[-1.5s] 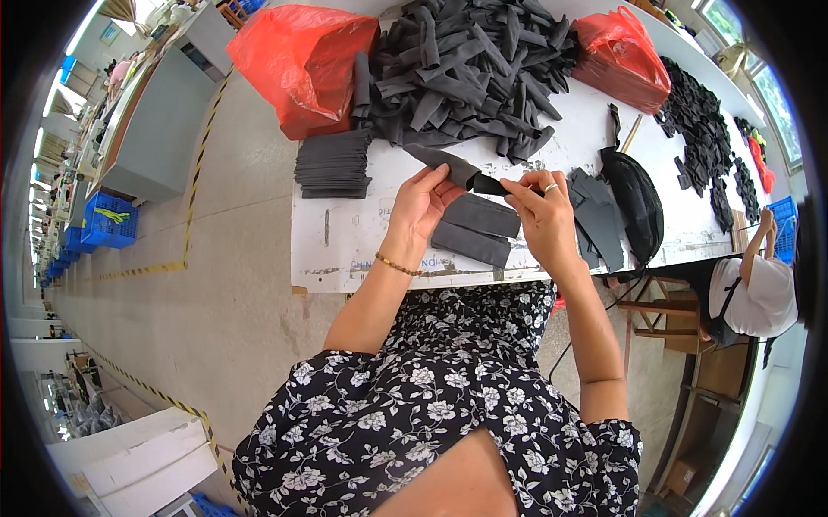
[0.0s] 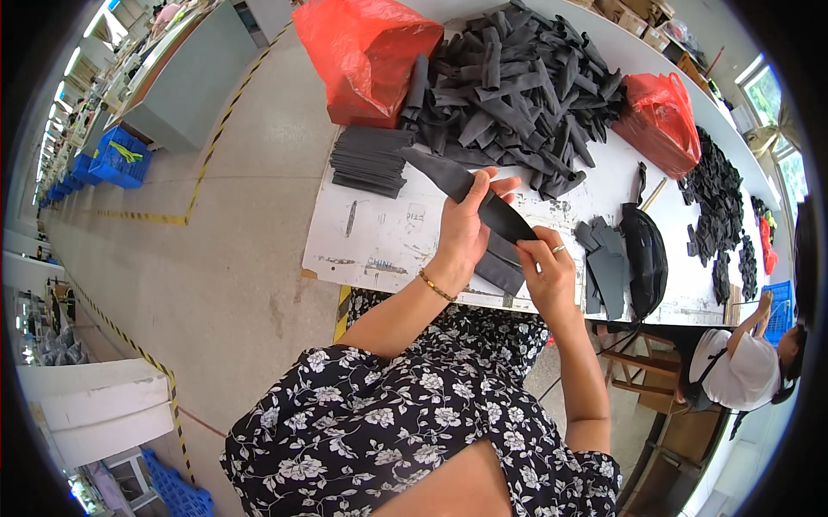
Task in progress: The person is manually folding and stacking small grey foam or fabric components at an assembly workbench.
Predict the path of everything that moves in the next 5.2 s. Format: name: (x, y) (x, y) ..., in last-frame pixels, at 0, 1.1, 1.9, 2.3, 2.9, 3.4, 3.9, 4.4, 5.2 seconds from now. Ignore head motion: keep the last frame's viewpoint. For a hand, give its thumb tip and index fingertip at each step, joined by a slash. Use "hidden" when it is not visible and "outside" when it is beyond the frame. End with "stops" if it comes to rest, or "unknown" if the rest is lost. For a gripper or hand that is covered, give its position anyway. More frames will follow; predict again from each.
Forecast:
grey fabric sleeve: (455, 182) (472, 196) (466, 191) (457, 180) (506, 216) (495, 239) stops
grey fabric sleeve: hidden hidden hidden hidden hidden hidden (469, 150) (488, 171) (457, 191)
flat dark grey insert strip: hidden hidden hidden hidden hidden hidden (606, 269) (583, 240) (520, 252)
left hand: (479, 172)/(498, 174) (483, 181)/(503, 184) (470, 175)/(494, 174) (455, 161)/(486, 154) (386, 145)/(395, 139) (482, 121)/(468, 112) (469, 135)/(471, 143) (475, 180)/(483, 170) (456, 177)/(463, 182)
right hand: (520, 249)/(525, 245) (512, 241)/(520, 239) (507, 235)/(513, 229) (516, 207)/(509, 209) (546, 224)/(543, 230) (594, 273)/(600, 274) (596, 285)/(598, 281) (580, 250)/(594, 236) (506, 261)/(514, 239)

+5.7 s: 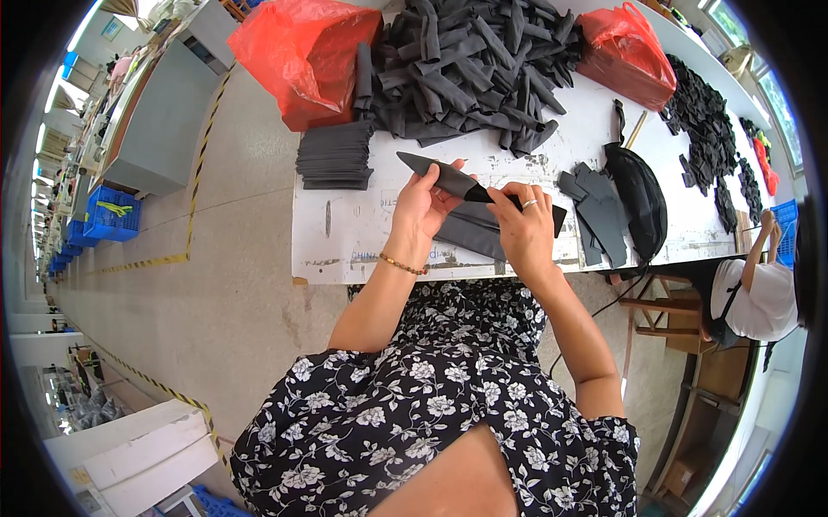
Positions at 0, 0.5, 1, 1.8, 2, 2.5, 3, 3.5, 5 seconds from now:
grey fabric sleeve: (437, 173) (423, 165) (420, 171) (417, 173) (425, 174) (426, 180) (428, 182) (439, 186) (433, 177)
flat dark grey insert strip: (505, 204) (483, 199) (475, 196) hidden hidden hidden hidden hidden hidden
left hand: (434, 164)/(439, 164) (452, 160)/(467, 149) (430, 154)/(449, 154) (426, 159)/(443, 155) (449, 169)/(465, 168) (448, 171)/(468, 167) (424, 164)/(444, 156) (405, 166)/(410, 163) (375, 162)/(388, 153)
right hand: (495, 209)/(493, 190) (469, 212)/(477, 170) (487, 222)/(491, 208) (475, 211)/(478, 206) (469, 211)/(474, 207) (475, 209)/(475, 204) (476, 212)/(478, 207) (491, 219)/(490, 212) (498, 180)/(503, 176)

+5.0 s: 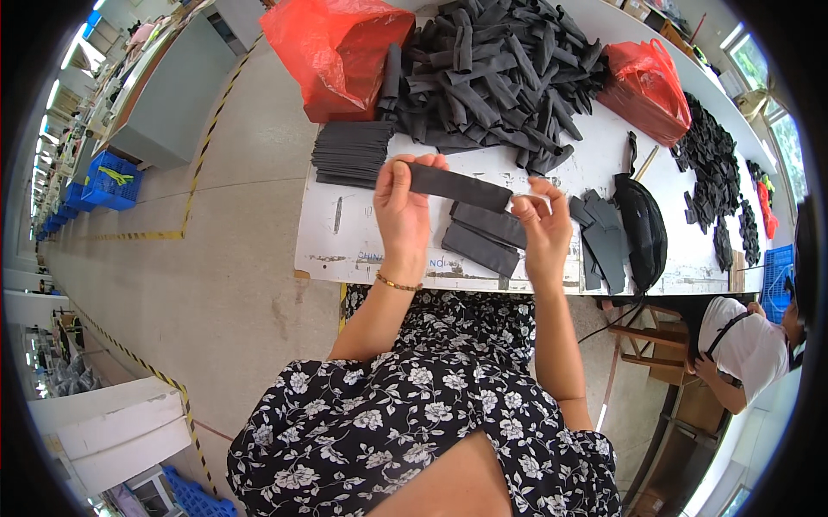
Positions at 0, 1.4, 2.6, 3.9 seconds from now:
grey fabric sleeve: (455, 186) (492, 220) stops
grey fabric sleeve: (391, 71) (391, 71) (467, 152) (463, 171)
left hand: (401, 163)/(414, 157) (385, 132)/(390, 127) (469, 167)/(481, 151) (468, 175)/(480, 168)
right hand: (518, 198)/(523, 195) (536, 234)/(545, 225) (525, 203)/(528, 172) (527, 210)/(527, 195)

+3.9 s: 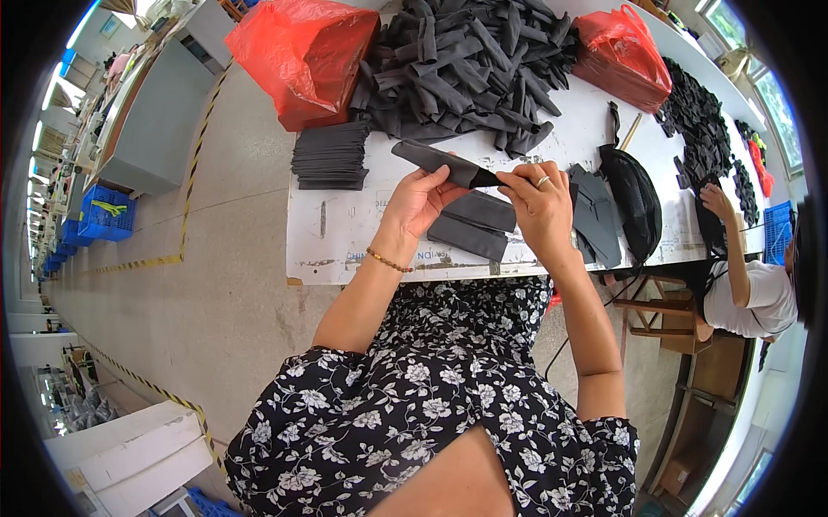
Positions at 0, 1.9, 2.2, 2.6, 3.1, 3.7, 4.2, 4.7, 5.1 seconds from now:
grey fabric sleeve: (437, 162) (426, 173) (431, 174) (431, 177) (440, 179) (436, 177) (433, 176) (441, 176) (444, 179)
flat dark grey insert strip: (492, 180) (486, 202) hidden hidden hidden hidden hidden hidden hidden
left hand: (443, 165)/(456, 156) (426, 145)/(444, 142) (428, 152)/(449, 145) (433, 157)/(455, 152) (415, 143)/(435, 141) (420, 140)/(437, 139) (418, 143)/(434, 139) (393, 149)/(401, 143) (398, 150)/(406, 146)
right hand: (505, 191)/(503, 176) (483, 216)/(486, 208) (486, 209)/(489, 206) (485, 208)/(488, 206) (488, 216)/(490, 214) (489, 213)/(492, 210) (486, 211)/(487, 208) (498, 214)/(496, 205) (501, 215)/(495, 206)

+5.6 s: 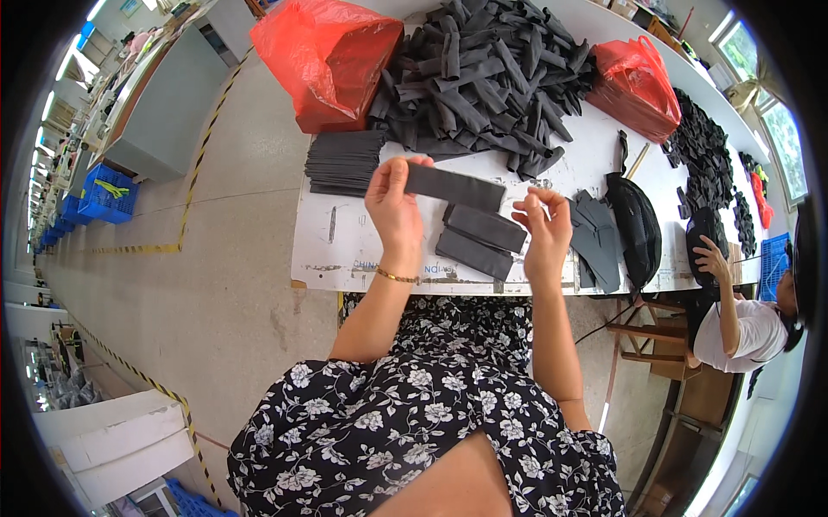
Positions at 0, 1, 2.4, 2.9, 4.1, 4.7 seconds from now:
grey fabric sleeve: (453, 187) (427, 195) (431, 196) (481, 218) (476, 224) (476, 224)
grey fabric sleeve: hidden hidden hidden hidden (414, 138) (427, 168)
flat dark grey insert strip: hidden hidden hidden hidden (583, 246) (496, 217)
left hand: (401, 158)/(408, 158) (420, 161)/(438, 158) (415, 163)/(435, 162) (388, 148)/(390, 143) (403, 131)/(400, 131) (423, 176)/(428, 169)
right hand: (527, 198)/(526, 191) (478, 217)/(475, 205) (482, 197)/(477, 193) (515, 230)/(520, 231) (586, 266)/(585, 264) (489, 241)/(509, 232)

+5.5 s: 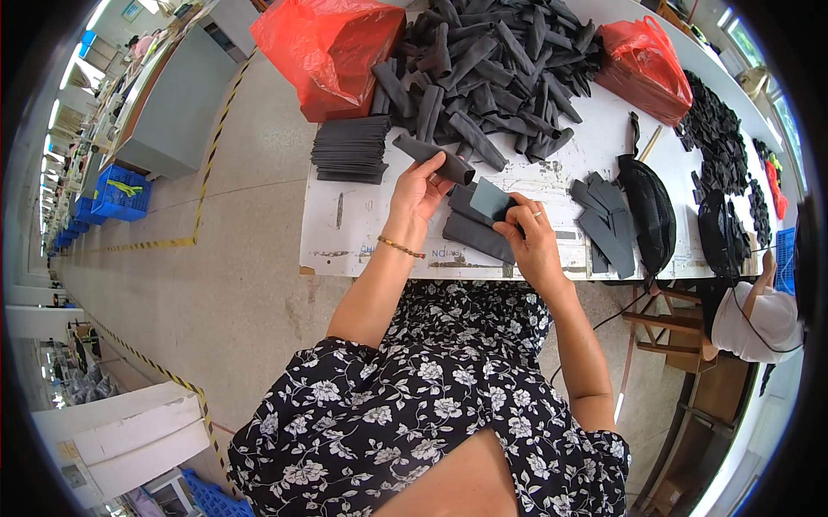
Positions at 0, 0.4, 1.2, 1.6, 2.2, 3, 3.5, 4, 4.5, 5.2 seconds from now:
grey fabric sleeve: (435, 159) (437, 159) (436, 162) (443, 163) (437, 157) (439, 161) (437, 165) (450, 172) (451, 173) (440, 169)
flat dark grey insert strip: (493, 203) (500, 203) (503, 196) (496, 191) (514, 190) (514, 192) (494, 207) hidden hidden hidden
left hand: (439, 153)/(440, 151) (441, 153)/(450, 153) (439, 155)/(450, 154) (451, 158)/(459, 155) (455, 161)/(447, 147) (471, 170)/(451, 146) (479, 166)/(497, 168) (452, 152)/(472, 147) (460, 159)/(482, 156) (439, 149)/(466, 142)
right hand: (499, 226)/(512, 219) (512, 211)/(515, 194) (503, 211)/(515, 184) (506, 204)/(505, 187) (509, 201)/(511, 177) (504, 204)/(508, 176) (491, 217)/(497, 196) (496, 215)/(502, 208) (497, 210)/(500, 203) (493, 192)/(496, 197)

